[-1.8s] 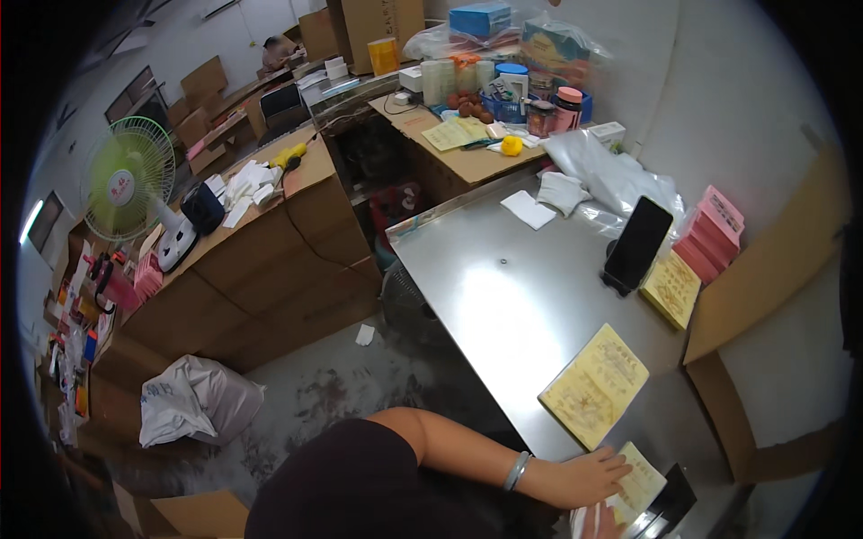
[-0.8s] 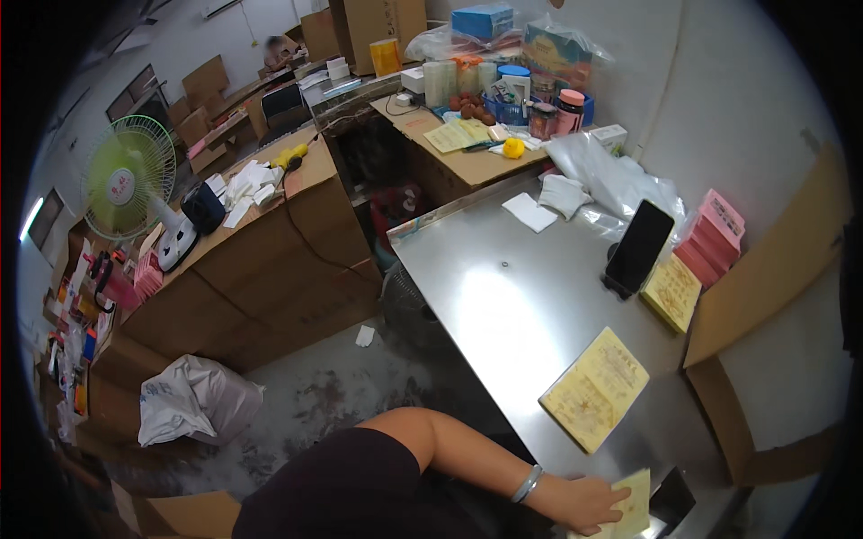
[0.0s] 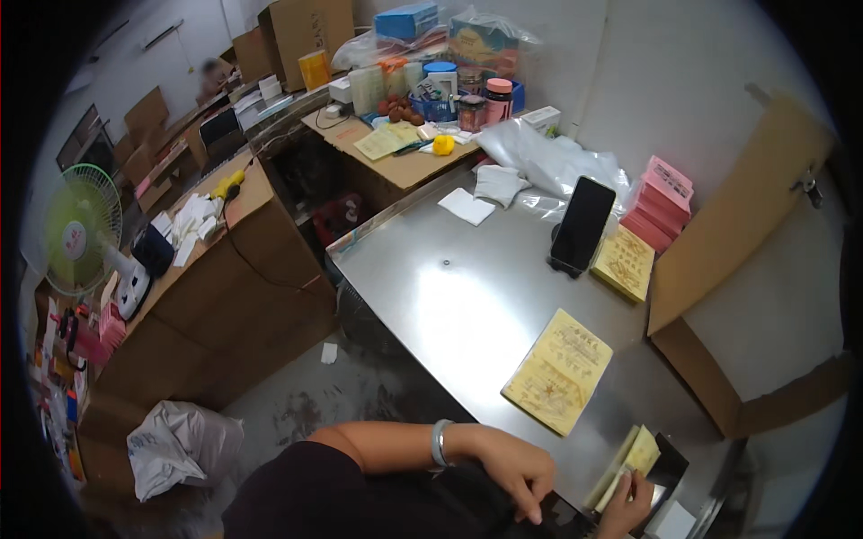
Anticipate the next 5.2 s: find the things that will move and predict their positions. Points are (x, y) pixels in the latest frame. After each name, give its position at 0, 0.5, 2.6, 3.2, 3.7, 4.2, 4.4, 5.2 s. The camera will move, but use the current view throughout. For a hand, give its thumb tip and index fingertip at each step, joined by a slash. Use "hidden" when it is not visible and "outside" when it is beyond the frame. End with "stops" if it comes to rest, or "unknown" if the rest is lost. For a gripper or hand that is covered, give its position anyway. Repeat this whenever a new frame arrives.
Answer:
yellow printed sleeve: (634, 461) (637, 500) hidden hidden hidden hidden hidden hidden
yellow printed sleeve: (557, 371) (561, 369) (592, 469) (593, 482) (633, 491) (633, 491) hidden hidden
yellow printed sleeve: hidden hidden (553, 368) (553, 368) (555, 365) (595, 410) (596, 481) (596, 472)
folded white tissue: hidden hidden (677, 521) (571, 499) hidden hidden hidden hidden
folded white tissue: hidden hidden hidden hidden (674, 524) (664, 525) (648, 520) hidden
left hand: (529, 526)/(519, 520) (557, 429)/(566, 403) (584, 512)/(605, 481) (558, 483)/(594, 470) (551, 448)/(580, 415) (578, 435)/(580, 424) (573, 494)/(596, 478) (590, 496)/(616, 472)
right hand: (627, 479)/(636, 473) (675, 522)/(697, 520) (656, 527)/(671, 527) (577, 520)/(592, 502) (649, 505)/(652, 506) (654, 530)/(666, 522) (636, 532)/(660, 515) (651, 526)/(663, 518)

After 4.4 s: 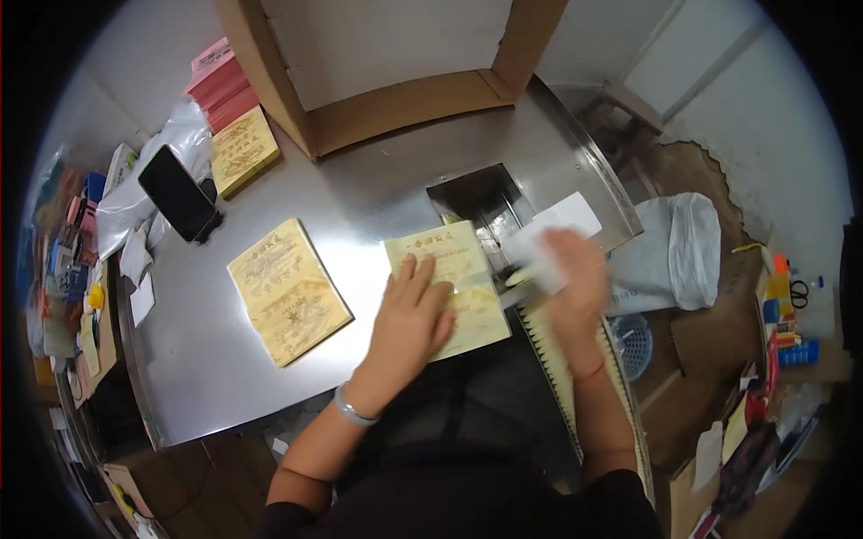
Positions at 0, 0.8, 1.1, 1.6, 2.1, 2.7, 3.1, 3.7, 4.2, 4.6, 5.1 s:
yellow printed sleeve: (448, 288) (437, 283) (462, 293) (486, 232) (526, 239) hidden hidden hidden hidden hidden hidden
yellow printed sleeve: (289, 291) (289, 291) (289, 291) (289, 291) (292, 273) (434, 277) (441, 284) stops
folded white tissue: (569, 218) (565, 226) (541, 251) hidden hidden hidden hidden hidden hidden hidden hidden
folded white tissue: hidden hidden hidden (581, 234) (572, 230) (437, 274) stops
left hand: (450, 319)/(443, 288) (464, 301)/(451, 261) (443, 330)/(450, 293) (420, 341)/(420, 290) (297, 297)/(280, 287) (414, 330)/(405, 302) (399, 313)/(396, 298) (365, 289)/(367, 270) (385, 290)/(376, 254) outside outside
right hand: (548, 268)/(542, 236) (561, 238)/(562, 221) (544, 275)/(535, 246) (503, 240)/(503, 231) (563, 244)/(564, 231) (423, 301)/(417, 285) (545, 339)/(548, 325) (527, 331)/(531, 327) (536, 316)/(542, 313) outside outside

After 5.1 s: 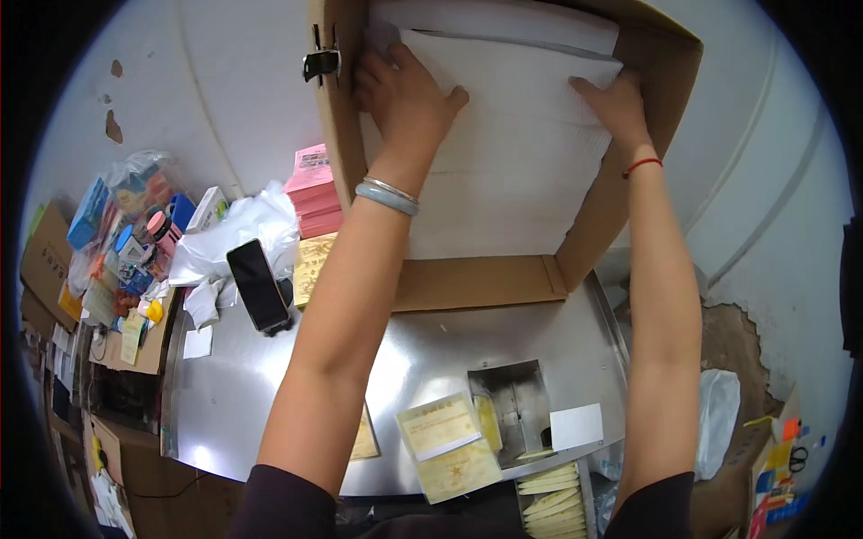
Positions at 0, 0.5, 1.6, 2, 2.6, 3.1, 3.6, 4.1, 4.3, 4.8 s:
yellow printed sleeve: (448, 446) (448, 446) (448, 446) (448, 446) (448, 446) (448, 446) (448, 433) (472, 449) (471, 449) (492, 407)
stack of white tissues: (431, 57) (421, 102) (562, 297) stops
stack of white tissues: hidden (522, 138) (586, 368) (588, 340) (582, 328) stops
stack of white tissues: hidden (610, 164) (611, 417) (610, 410) (636, 419) (597, 365) stops
stack of white tissues: hidden (689, 204) (634, 462) (632, 456) (672, 474) (595, 426) (589, 423) stops
folded white tissue: hidden hidden hidden hidden hidden hidden (615, 407) (607, 411) (516, 466) hidden
left hand: (442, 93)/(372, 48) (497, 170)/(415, 103) (572, 371)/(554, 326) (574, 353)/(552, 336) (607, 435)/(616, 391) (534, 425)/(526, 399) (473, 446)/(460, 420) (469, 464)/(462, 449) (454, 465)/(459, 441) (386, 447)/(386, 419)
right hand: (566, 84)/(614, 78) (636, 214)/(697, 191) (628, 465)/(656, 460) (626, 463)/(655, 462) (638, 481)/(678, 483) (575, 432)/(607, 408) (588, 424)/(597, 413) (604, 428)/(610, 408) (517, 482)/(509, 465) (502, 422)/(503, 413)

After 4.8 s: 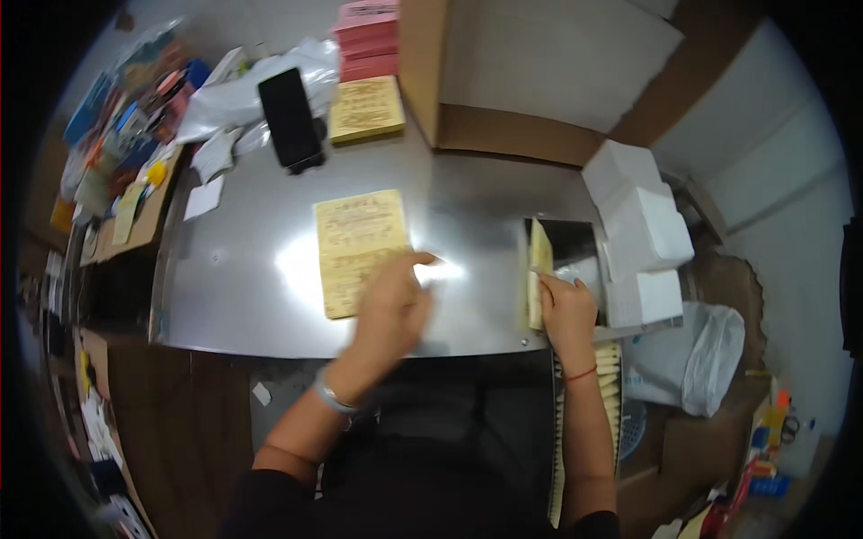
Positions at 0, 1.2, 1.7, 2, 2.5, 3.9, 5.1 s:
yellow printed sleeve: (364, 251) (506, 306) (507, 310) (509, 303) (525, 301) hidden hidden
yellow printed sleeve: hidden (372, 256) (372, 256) (372, 256) (372, 256) (500, 311) (521, 312)
folded white tissue: (658, 295) (492, 345) hidden hidden hidden hidden hidden
folded white tissue: hidden hidden hidden hidden (643, 296) (502, 337) hidden
left hand: (431, 297)/(437, 259) (470, 334)/(484, 303) (488, 338)/(494, 300) (500, 349)/(493, 310) (501, 366)/(545, 326) (474, 345)/(482, 309) (501, 356)/(540, 324)
right hand: (550, 286)/(551, 278) (499, 351)/(495, 329) (625, 308)/(633, 296) (626, 306)/(633, 292) (503, 312)/(508, 303) (505, 347)/(498, 323) (521, 331)/(520, 317)

